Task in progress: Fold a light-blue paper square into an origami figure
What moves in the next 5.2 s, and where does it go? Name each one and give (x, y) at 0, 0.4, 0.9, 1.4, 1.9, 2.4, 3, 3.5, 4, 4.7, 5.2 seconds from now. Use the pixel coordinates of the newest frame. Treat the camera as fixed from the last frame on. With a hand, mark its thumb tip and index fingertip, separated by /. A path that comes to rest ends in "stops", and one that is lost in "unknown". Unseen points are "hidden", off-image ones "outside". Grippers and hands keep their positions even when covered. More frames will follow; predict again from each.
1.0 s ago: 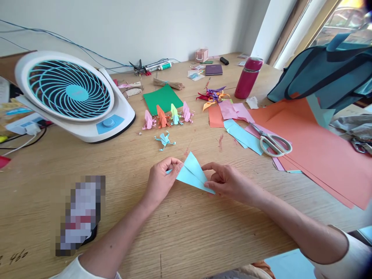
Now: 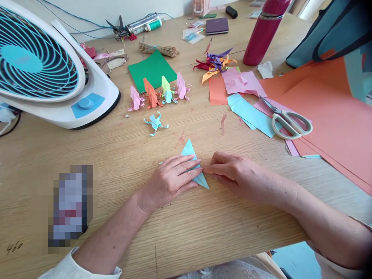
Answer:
light-blue folded paper: (192, 164) (191, 162) (192, 161) (192, 162) (192, 161) (191, 161) (188, 160) (189, 158) (190, 159) (191, 162) (189, 164)
left hand: (197, 185)/(203, 171) (198, 183)/(203, 174) (198, 183)/(203, 173) (198, 183)/(204, 174) (199, 183)/(205, 174) (198, 184)/(204, 174) (204, 209)/(200, 174) (206, 207)/(201, 169) (211, 184)/(191, 157) (202, 180)/(192, 157) (194, 175)/(181, 156)
right hand: (218, 174)/(206, 178) (228, 198)/(224, 205) (227, 202)/(222, 206) (225, 202)/(223, 207) (225, 203)/(222, 205) (221, 201)/(216, 198) (220, 206)/(212, 201) (219, 208)/(210, 204) (218, 205)/(205, 200) stops

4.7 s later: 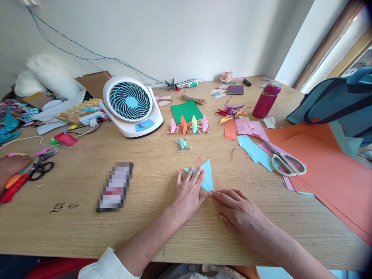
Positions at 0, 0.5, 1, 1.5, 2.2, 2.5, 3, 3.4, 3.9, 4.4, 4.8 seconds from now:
light-blue origami frog: (184, 143) (184, 143) (184, 143) (184, 143) (184, 143) (184, 143) (184, 143) (184, 143) (174, 137) stops
left hand: (211, 191)/(206, 172) (205, 186)/(198, 169) (192, 181)/(191, 170) (187, 181)/(187, 169) (189, 181)/(188, 164) (199, 194)/(200, 173) (210, 197)/(211, 172) (214, 182)/(212, 163) (187, 157)/(186, 146) (194, 167)/(190, 170) (198, 163)/(197, 165)
right hand: (220, 211)/(212, 205) (221, 211)/(212, 206) (221, 212)/(211, 206) (220, 211)/(211, 206) (220, 210)/(212, 205) (220, 211)/(211, 203) (220, 211)/(210, 204) (220, 212)/(212, 207) (220, 211)/(212, 205) (220, 212)/(210, 203) (211, 193)/(210, 173)

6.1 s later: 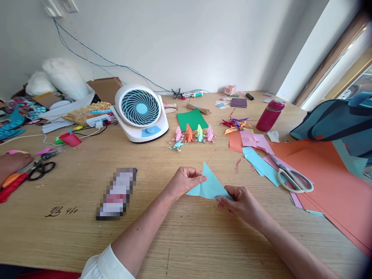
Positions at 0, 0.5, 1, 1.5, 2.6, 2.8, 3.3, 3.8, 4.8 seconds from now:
light-blue folded paper: (209, 186) (207, 189) (207, 190) (210, 186) (222, 217) (223, 218) (218, 196) (212, 179) (208, 178)
left hand: (210, 179)/(204, 183) (204, 171)/(201, 174) (202, 169)/(198, 174) (212, 183)/(201, 184) (223, 210)/(205, 206) (224, 211)/(206, 207) (216, 191)/(201, 192) (211, 177)/(201, 183) (204, 171)/(199, 176)
right hand: (216, 198)/(221, 207) (216, 201)/(220, 210) (214, 203)/(220, 211) (216, 198)/(221, 205) (217, 190)/(225, 195) (218, 186)/(225, 193) (222, 183)/(221, 191) (220, 188)/(224, 196) (224, 191)/(220, 182)

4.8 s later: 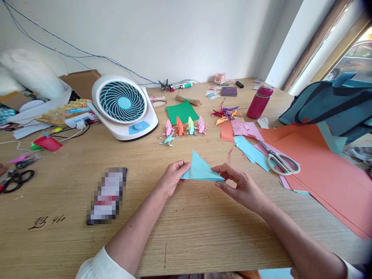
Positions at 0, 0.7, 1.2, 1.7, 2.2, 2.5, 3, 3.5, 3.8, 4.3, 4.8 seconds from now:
light-blue folded paper: (200, 170) (211, 190) (209, 192) (207, 185) (210, 183) (213, 181) (212, 181) (212, 181) (210, 181) (210, 182) (208, 184)
left hand: (195, 164)/(191, 169) (197, 164)/(203, 170) (210, 191)/(209, 161) (196, 184)/(205, 169) (198, 181)/(209, 182) (205, 186)/(210, 182) (204, 188)/(211, 181) (203, 189)/(210, 180) (203, 185)/(207, 179) (199, 180)/(205, 175) (198, 180)/(206, 175)
right hand: (216, 182)/(212, 173) (219, 183)/(210, 179) (218, 177)/(219, 184) (215, 172)/(215, 172) (220, 175)/(225, 155) (221, 170)/(227, 152) (222, 172)/(226, 154) (223, 170)/(228, 154) (222, 172)/(224, 153) (219, 174)/(215, 168) (221, 181)/(209, 182)

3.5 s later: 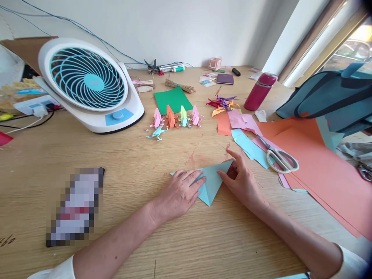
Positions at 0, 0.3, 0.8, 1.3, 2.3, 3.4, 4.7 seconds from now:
left hand: (198, 192)/(206, 181) (198, 187)/(203, 179) (193, 181)/(201, 174) stops
right hand: (221, 169)/(227, 150) (220, 172)/(223, 150) (217, 174)/(212, 167) (219, 183)/(206, 184) (219, 186)/(206, 186) (221, 189)/(206, 184) (219, 193)/(207, 191)

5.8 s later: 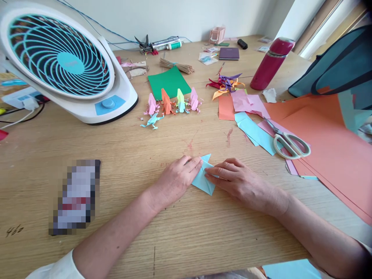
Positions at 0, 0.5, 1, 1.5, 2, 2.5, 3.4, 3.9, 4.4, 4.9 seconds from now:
left hand: (193, 172)/(203, 164) (201, 178)/(205, 169) (208, 183)/(207, 173) (209, 186)/(207, 173) (209, 186)/(207, 174) (208, 187)/(206, 174) (211, 186)/(210, 168) (211, 186)/(210, 168) (212, 186)/(211, 168) (200, 183)/(208, 169)
right hand: (219, 184)/(204, 180) (221, 188)/(206, 184) (226, 191)/(210, 193) (233, 169)/(217, 168) (215, 172)/(206, 166) (218, 173)/(208, 167) (227, 176)/(216, 173) (232, 177)/(226, 180) (230, 181)/(224, 182) (226, 179)/(207, 177)

